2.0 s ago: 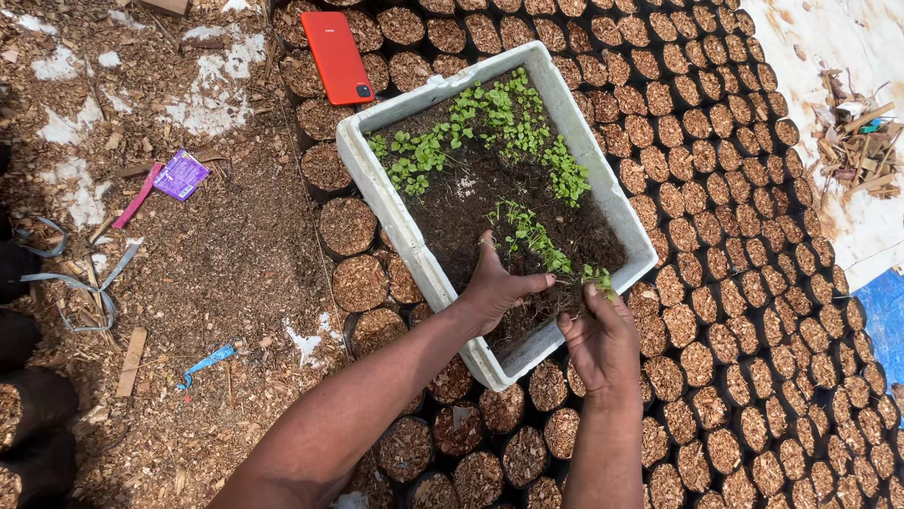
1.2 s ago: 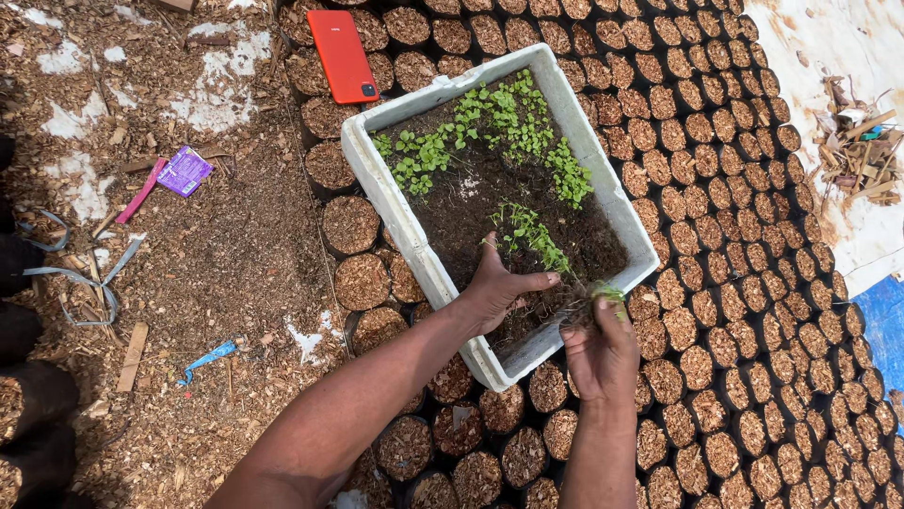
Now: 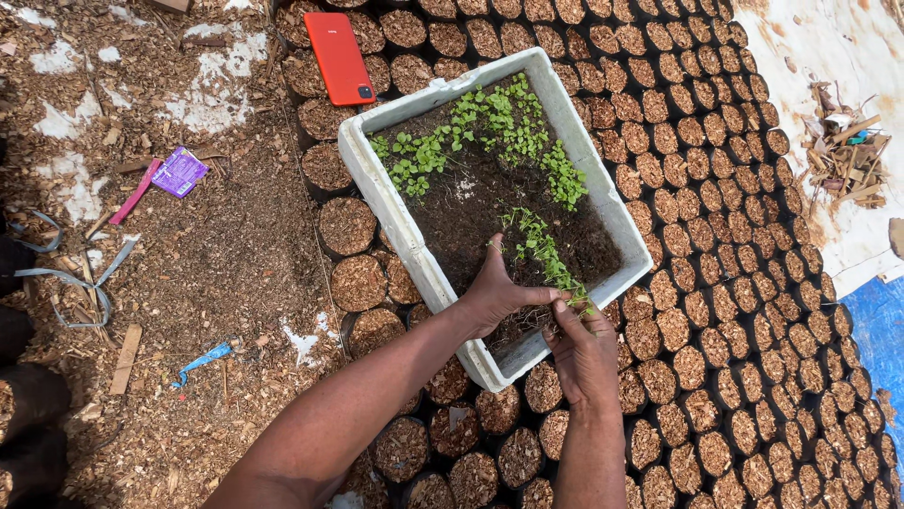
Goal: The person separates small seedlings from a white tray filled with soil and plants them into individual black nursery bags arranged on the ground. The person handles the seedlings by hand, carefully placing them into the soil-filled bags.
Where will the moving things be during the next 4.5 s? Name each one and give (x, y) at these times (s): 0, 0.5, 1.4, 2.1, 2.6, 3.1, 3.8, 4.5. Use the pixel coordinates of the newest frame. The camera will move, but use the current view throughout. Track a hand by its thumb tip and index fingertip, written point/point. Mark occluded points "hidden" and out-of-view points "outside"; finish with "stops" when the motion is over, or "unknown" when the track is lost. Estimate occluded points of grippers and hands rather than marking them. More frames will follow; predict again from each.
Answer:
small bunch of seedlings with roots: (576, 303) (593, 313) (588, 311) (566, 294) (575, 299) (590, 320) (580, 301) (589, 308)
left hand: (557, 290)/(496, 235) (537, 250)/(496, 233) (526, 244)/(484, 231) (527, 244)/(484, 230) (542, 265)/(484, 233) (541, 259)/(481, 232) (538, 266)/(488, 229) (527, 259)/(483, 237)
right hand: (557, 303)/(558, 298) (592, 312)/(593, 299) (592, 296)/(591, 298) (542, 281)/(548, 283) (554, 286)/(562, 290) (586, 316)/(593, 304) (554, 291)/(558, 292) (585, 309)/(589, 298)

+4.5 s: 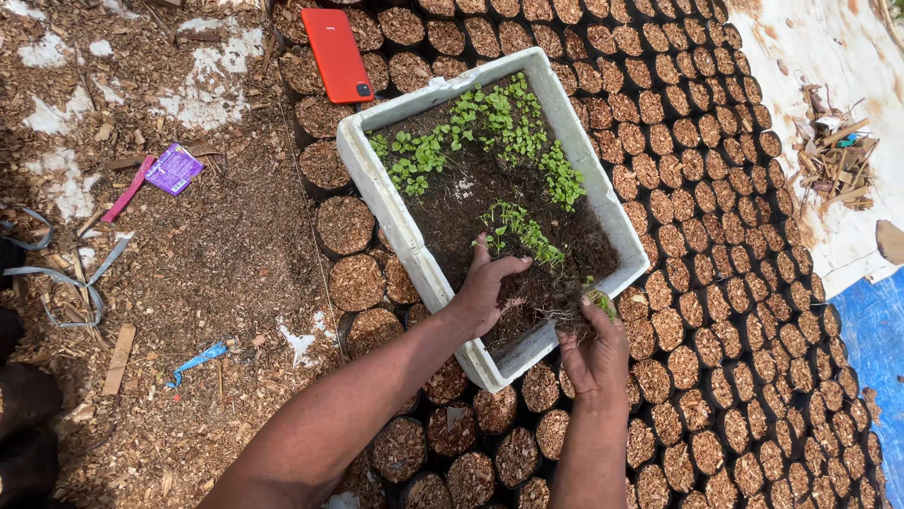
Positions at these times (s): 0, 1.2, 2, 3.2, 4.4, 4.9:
large clump of seedlings with soil: (524, 252) (518, 252) (524, 275) (533, 290) (559, 298) (557, 265)
small bunch of seedlings with roots: (586, 308) (592, 331) outside (572, 494) stops
left hand: (525, 259)/(480, 237) (518, 264)/(472, 238) (536, 284)/(509, 252) (535, 291)/(532, 283) (561, 303)/(547, 291) (567, 265)/(546, 240)
right hand: (582, 309)/(586, 299) (601, 324)/(611, 312) outside (620, 500)/(626, 465) (650, 333)/(662, 328) (597, 335)/(602, 331)

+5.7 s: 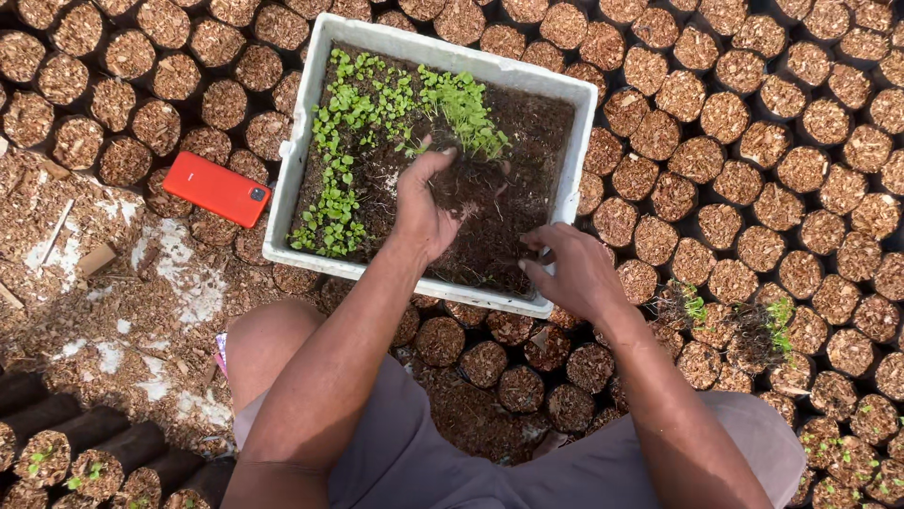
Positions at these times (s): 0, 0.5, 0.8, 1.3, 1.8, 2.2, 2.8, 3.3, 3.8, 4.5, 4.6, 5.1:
large clump of seedlings with soil: (466, 141) (486, 177) (495, 188) (508, 198) (507, 197) (512, 198) (500, 187) (497, 189) (501, 191) (503, 184) stops
small bunch of seedlings with roots: hidden hidden hidden hidden hidden (551, 215) (569, 200) (523, 212) (552, 223) (537, 202) (536, 204) (543, 211)
left hand: (460, 157)/(445, 133) (471, 176)/(456, 155) (483, 188)/(470, 166) (491, 193)/(501, 189) (487, 197)/(500, 194) (498, 201)/(499, 175) (490, 198)/(464, 171) (504, 205)/(465, 170) (493, 198)/(493, 190) (510, 195)/(470, 168) (505, 199)/(464, 168) (498, 191)/(473, 174)
right hand: (530, 267)/(527, 247) (519, 236)/(528, 206) (518, 227)/(525, 207) (540, 212)/(539, 206) (527, 223)/(531, 215) (538, 221)/(543, 213) (562, 209)/(563, 202) (521, 229)/(526, 210) (536, 225)/(547, 216) (533, 216)/(536, 203) (525, 215)/(532, 199) (532, 214)/(536, 204)

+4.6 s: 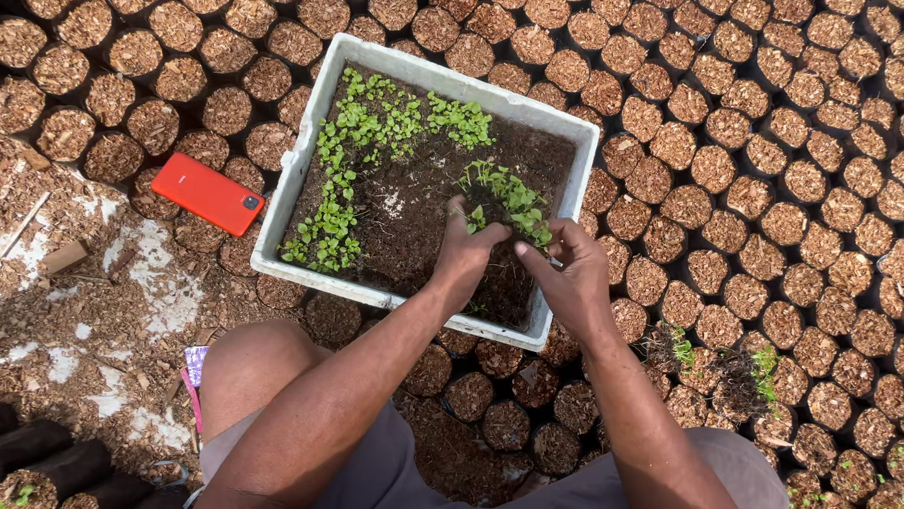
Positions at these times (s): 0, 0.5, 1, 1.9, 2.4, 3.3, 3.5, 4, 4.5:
large clump of seedlings with soil: (507, 213) (501, 213) (506, 208) (494, 204) (507, 202) (503, 201) (502, 202) (501, 197) (484, 191)
small bunch of seedlings with roots: (538, 236) (545, 243) (543, 240) (560, 243) (562, 241) (581, 240) (575, 245) (571, 232) (565, 235)
left hand: (509, 229)/(468, 196) (500, 221)/(475, 203) (514, 226)/(465, 196) (506, 210)/(461, 199) (514, 236)/(476, 188) (499, 213)/(477, 196) (494, 216)/(470, 198) (488, 214)/(464, 191) (479, 205)/(445, 190)
right hand: (527, 247)/(535, 232) (534, 246)/(538, 236) (524, 241)/(532, 231) (541, 251)/(543, 239) (530, 237)/(535, 224) (571, 244)/(580, 231) (560, 252)/(564, 239) (561, 239)/(559, 225) (547, 240)/(550, 229)

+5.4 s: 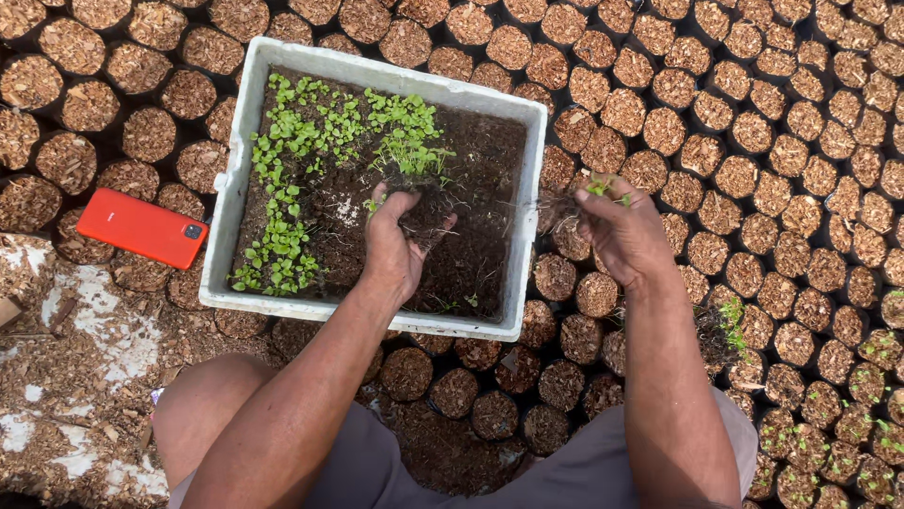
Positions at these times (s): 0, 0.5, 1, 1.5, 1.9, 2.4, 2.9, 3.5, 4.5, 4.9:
large clump of seedlings with soil: (417, 184) (419, 169) (432, 179) (429, 172) (445, 183) (464, 195) stops
small bunch of seedlings with roots: (579, 198) (575, 226) stops
tiny single seedling: (472, 300) (472, 300) (472, 300) (460, 262) (592, 230) hidden hidden hidden hidden hidden
left hand: (418, 195)/(402, 183) (417, 190)/(405, 174) (427, 193)/(409, 173) (423, 186)/(398, 168) (437, 199)/(422, 170) (469, 224)/(439, 175) (459, 218)/(434, 179) (455, 215)/(444, 179) (440, 205)/(417, 182) (446, 205)/(434, 180)
right hand: (581, 197)/(586, 186) (614, 210)/(636, 191) (475, 285)/(473, 293) (475, 275)/(469, 268) (590, 233)/(621, 216) (512, 224)/(522, 202) (476, 241)/(489, 219) (473, 246)/(485, 231) (481, 273)/(481, 249) (487, 255)/(494, 242)

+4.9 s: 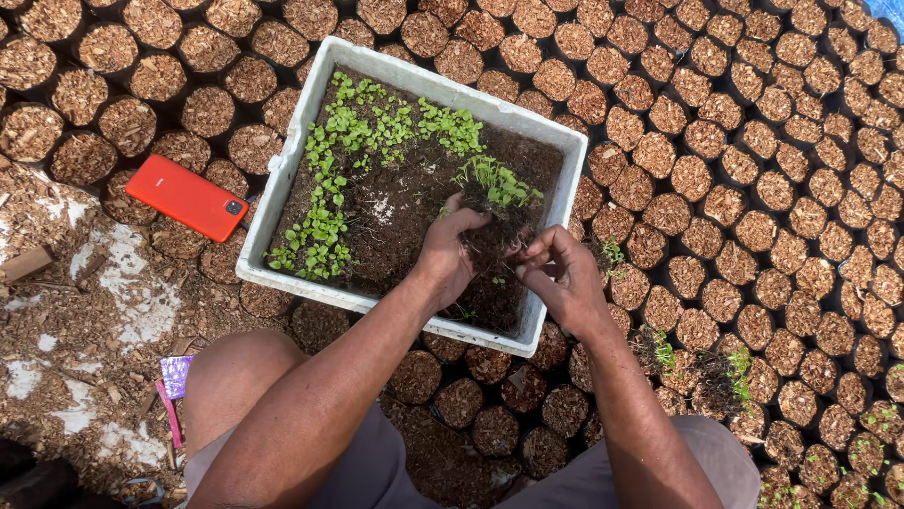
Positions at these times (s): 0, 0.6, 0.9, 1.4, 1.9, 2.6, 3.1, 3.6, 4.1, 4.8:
large clump of seedlings with soil: (500, 205) (487, 192) (513, 212) (523, 227) (517, 223) (523, 225) (520, 221) (512, 214) (510, 210) (483, 180)
single green seedling: hidden hidden hidden hidden (545, 275) (551, 274) (536, 275) (543, 284) (544, 279) (548, 255)
left hand: (488, 216)/(475, 192) (476, 191)/(463, 180) (497, 194)/(484, 186) (501, 235)/(497, 222) (479, 212)/(481, 204) (497, 218)/(496, 204) (495, 208)/(494, 200) (484, 205)/(491, 204) (478, 201)/(481, 197) (446, 166)/(453, 161)
right hand: (520, 268)/(528, 258) (523, 285)/(529, 277) (515, 269)/(511, 262) (499, 272)/(498, 256) (529, 283)/(525, 276) (550, 285)/(546, 275) (539, 280)/(533, 268) (536, 283)/(529, 265) (534, 283)/(530, 264) (533, 268)/(532, 259)

